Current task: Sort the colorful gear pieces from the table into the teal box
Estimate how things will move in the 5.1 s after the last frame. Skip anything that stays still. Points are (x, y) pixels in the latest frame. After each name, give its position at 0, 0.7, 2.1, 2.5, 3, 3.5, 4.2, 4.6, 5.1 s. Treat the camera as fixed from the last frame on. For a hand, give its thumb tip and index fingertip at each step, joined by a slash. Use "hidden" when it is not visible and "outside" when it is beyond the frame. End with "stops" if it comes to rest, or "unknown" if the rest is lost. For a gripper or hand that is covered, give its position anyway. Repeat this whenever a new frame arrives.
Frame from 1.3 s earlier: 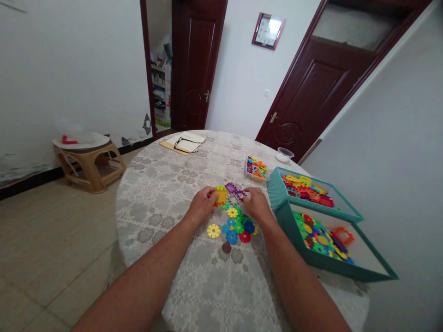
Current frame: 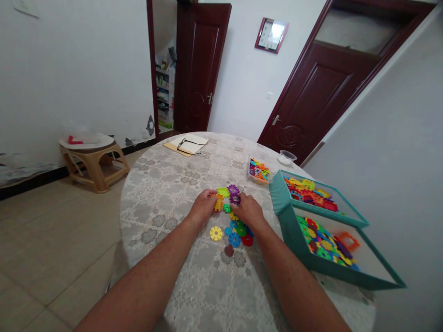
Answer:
orange gear piece: (219, 203) (219, 207) (320, 183) hidden hidden hidden hidden hidden hidden
purple gear piece: (235, 199) (232, 199) (331, 190) hidden hidden hidden hidden hidden hidden
lime and purple square gear pieces: (227, 191) (227, 191) (227, 191) (227, 191) (227, 191) (223, 192) (238, 191) (314, 185) hidden
left hand: (220, 200)/(219, 193) (226, 194)/(225, 195) (228, 193)/(227, 192) (225, 192)/(222, 192) (214, 202)/(220, 196) (214, 204)/(219, 197) (222, 202)/(223, 194) stops
right hand: (233, 204)/(240, 199) (235, 205)/(235, 201) (314, 187)/(317, 185) (347, 197)/(349, 191) (249, 205)/(243, 196) (223, 198)/(226, 190) (241, 197)/(237, 187) (315, 191)/(315, 183) (273, 214)/(265, 205)

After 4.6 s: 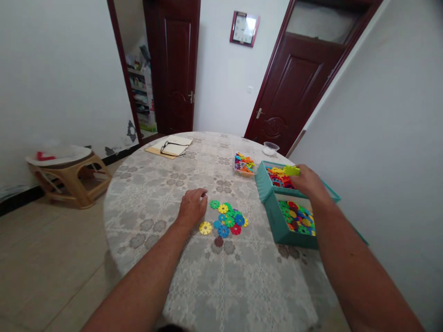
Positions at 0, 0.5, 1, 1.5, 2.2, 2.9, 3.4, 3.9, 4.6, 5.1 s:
bunch of green, blue and yellow gears: (235, 219) (235, 219) (235, 219) (231, 217) (230, 216) (231, 220) (228, 220) (227, 217) (261, 201) (287, 211)
left hand: (206, 197)/(208, 193) (207, 199)/(209, 197) (207, 237)/(208, 229) (221, 237)/(223, 216) (224, 227)/(227, 210) (222, 228)/(219, 222) (219, 228)/(222, 222) (227, 223)/(230, 213) (223, 212)/(227, 207) (226, 219)/(226, 206)
right hand: (293, 177)/(293, 169) (255, 202)/(248, 195) (241, 223)/(243, 221) (238, 220)/(237, 221) (233, 222)/(231, 209) (239, 229)/(238, 220) (235, 229)/(229, 218) (231, 226)/(227, 221) (264, 204)/(261, 201) (283, 202)/(280, 196)

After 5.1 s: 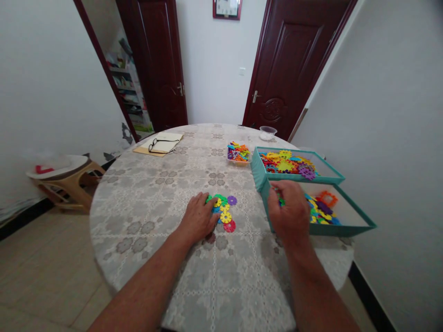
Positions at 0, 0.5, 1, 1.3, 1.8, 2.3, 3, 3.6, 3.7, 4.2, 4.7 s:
bunch of mostly yellow gears: (224, 214) (224, 216) (225, 214) (226, 214) (226, 214) (227, 214) (223, 211) (228, 203) (248, 195) hidden hidden
left hand: (218, 214)/(218, 200) (219, 226)/(223, 216) (222, 222)/(221, 219) (222, 225)/(222, 217) (224, 226)/(223, 217) (216, 226)/(222, 219) (218, 209)/(222, 206) (216, 202)/(217, 208) (212, 204)/(211, 204) (209, 220)/(209, 214) (207, 219)/(211, 213)
right hand: (274, 191)/(269, 185) (230, 223)/(229, 219) (232, 224)/(231, 221) (234, 222)/(232, 221) (234, 224)/(232, 221) (230, 223)/(231, 219) (228, 207)/(225, 209) (232, 210)/(230, 201) (251, 202)/(249, 192) (248, 205)/(244, 201) (231, 228)/(228, 224)

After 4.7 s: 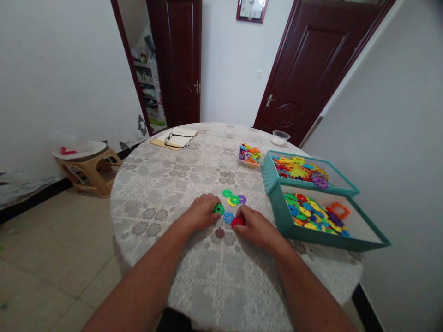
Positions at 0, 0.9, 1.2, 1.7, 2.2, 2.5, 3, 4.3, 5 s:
bunch of green, blue and red gears: (228, 217) (225, 212) (224, 214) (264, 194) hidden hidden hidden hidden hidden
bunch of green, yellow, purple and blue gears: (235, 199) (235, 199) (235, 199) (235, 199) (235, 199) (234, 198) (233, 199) (236, 210) (229, 212)
left hand: (216, 214)/(220, 209) (216, 215)/(223, 210) (219, 218)/(223, 213) (212, 201)/(217, 197) (231, 219)/(230, 212) (228, 218)/(226, 211) (224, 215)/(225, 208) (223, 214)/(225, 210) (226, 216)/(225, 212)
right hand: (239, 226)/(236, 222) (227, 220)/(221, 208) (228, 220)/(225, 219) (262, 195)/(263, 196) (261, 197)/(257, 191) (238, 203)/(237, 193) (236, 206)/(234, 198) (241, 216)/(240, 212) (233, 220)/(226, 212)

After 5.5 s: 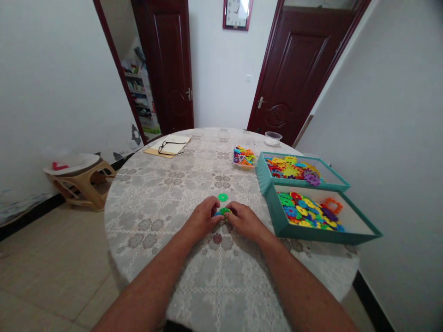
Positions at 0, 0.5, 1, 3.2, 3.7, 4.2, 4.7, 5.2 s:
bunch of green, yellow, purple and blue gears: (224, 212) (221, 213) (231, 204) (229, 203) (250, 195) hidden hidden hidden
left hand: (221, 217)/(219, 212) (222, 204)/(214, 207) (213, 202)/(216, 196) (223, 205)/(222, 208) (219, 202)/(214, 210) stops
right hand: (226, 214)/(224, 216) (217, 216)/(216, 211) (233, 209)/(228, 204) (229, 208)/(225, 203) (252, 200)/(245, 193) (314, 212)/(307, 202) (293, 229)/(290, 222) (332, 203)/(328, 201)

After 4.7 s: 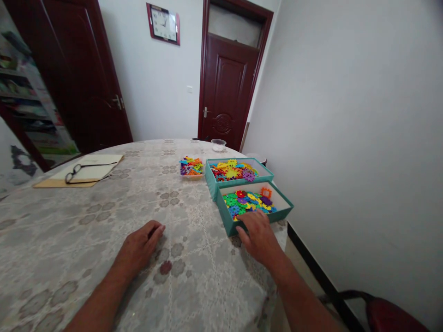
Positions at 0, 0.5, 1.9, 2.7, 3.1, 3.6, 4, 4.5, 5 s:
dark teal box: (253, 206) (253, 206) (253, 206) (253, 206) (253, 206) (258, 212) (264, 222) stops
right hand: (239, 228)/(236, 222) (265, 194)/(263, 193) (249, 182)/(247, 175) (244, 170)/(243, 168) (245, 191)/(243, 191) (246, 235)/(248, 233) (253, 253)/(252, 250) (274, 194)/(272, 191) (252, 188)/(249, 186)

